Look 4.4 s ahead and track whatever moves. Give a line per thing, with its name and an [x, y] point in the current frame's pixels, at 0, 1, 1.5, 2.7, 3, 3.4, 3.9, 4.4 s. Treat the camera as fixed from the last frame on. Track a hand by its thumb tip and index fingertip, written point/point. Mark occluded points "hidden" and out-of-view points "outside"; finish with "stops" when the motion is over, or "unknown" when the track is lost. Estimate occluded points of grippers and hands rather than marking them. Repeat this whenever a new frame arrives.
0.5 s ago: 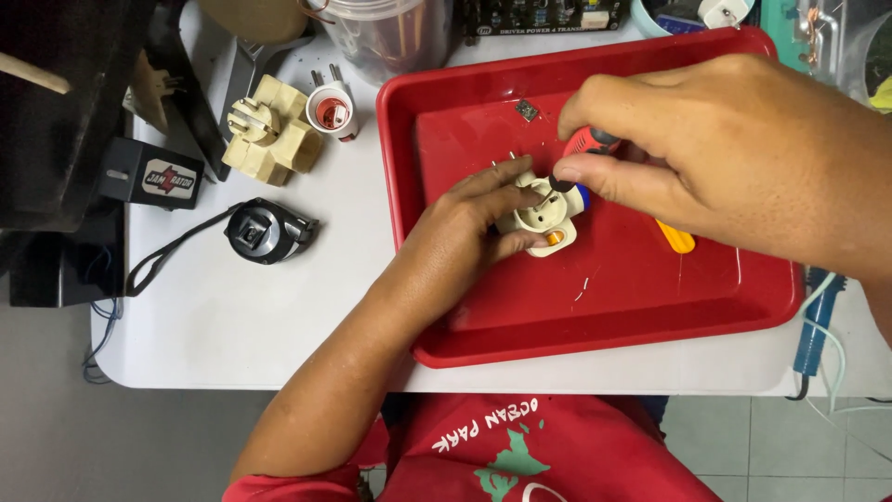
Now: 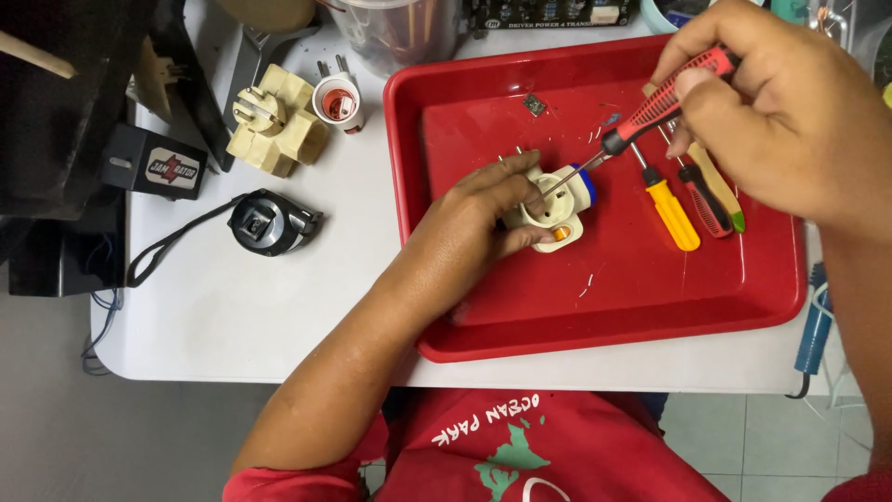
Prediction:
small red and black screwdriver: [634, 125] [603, 276] [577, 276] stops
yellow-handled screwdriver: [665, 199] [665, 199] [665, 199] [692, 193] [634, 215] [616, 209] [569, 197] [568, 200]
left hand: [548, 239]/[535, 214] [545, 240]/[535, 217] [545, 237]/[543, 195] [545, 243]/[546, 186] [551, 240]/[553, 194] [548, 239]/[552, 190] [551, 240]/[551, 178] [548, 240]/[549, 177]
right hand: [688, 74]/[671, 74] [634, 299]/[635, 282] [691, 207]/[703, 202] [714, 218]/[715, 171] [674, 221]/[647, 201] [654, 222]/[632, 195] [614, 189]/[619, 192] [678, 194]/[636, 202]

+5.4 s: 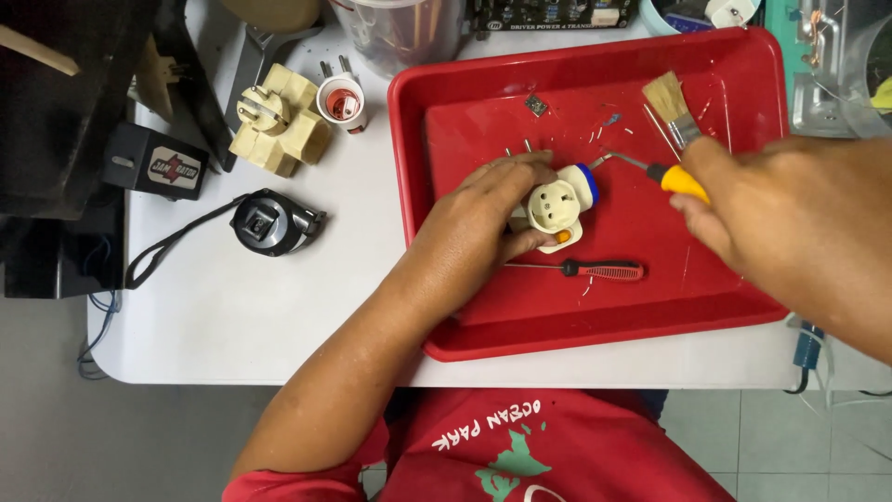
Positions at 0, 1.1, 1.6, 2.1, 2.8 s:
yellow-handled screwdriver: [673, 179] [641, 243] stops
larger red and black screwdriver: [666, 137] [685, 195] [729, 179] [672, 214] [656, 213]
right hand: [680, 202]/[717, 173] [693, 226]/[724, 212] [763, 193]/[788, 169] [690, 218]/[709, 191] [667, 223]/[691, 192]

